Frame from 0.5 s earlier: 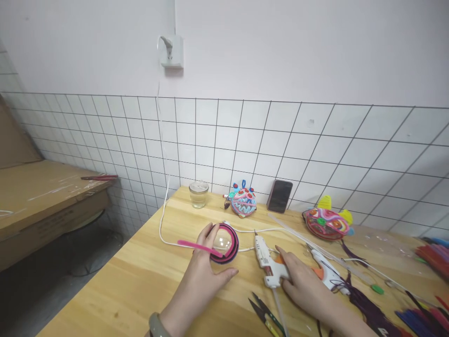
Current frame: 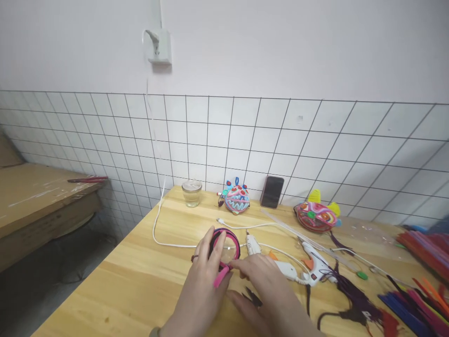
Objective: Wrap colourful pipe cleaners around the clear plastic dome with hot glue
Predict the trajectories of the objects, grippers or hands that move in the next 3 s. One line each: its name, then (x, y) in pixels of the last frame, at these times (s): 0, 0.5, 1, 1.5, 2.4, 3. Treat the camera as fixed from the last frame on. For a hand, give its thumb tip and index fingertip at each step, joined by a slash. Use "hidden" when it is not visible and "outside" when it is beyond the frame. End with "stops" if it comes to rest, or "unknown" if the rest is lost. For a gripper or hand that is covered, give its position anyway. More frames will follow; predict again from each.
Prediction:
clear plastic dome wrapped with pipe cleaners: (225, 248) (228, 253) (233, 256) (235, 258) (237, 261) (237, 264)
pink pipe cleaner: (221, 276) (260, 300) (287, 282) (291, 281) (284, 270) (280, 265)
left hand: (221, 266)/(225, 231) (221, 272)/(229, 237) (235, 274)/(234, 239) (244, 282)/(237, 240) (239, 279)/(240, 244) (239, 279)/(241, 246)
right hand: (235, 287)/(227, 270) (240, 279)/(233, 283) (251, 269)/(249, 274) (254, 271)/(251, 275) (256, 268)/(254, 272) (255, 272)/(251, 274)

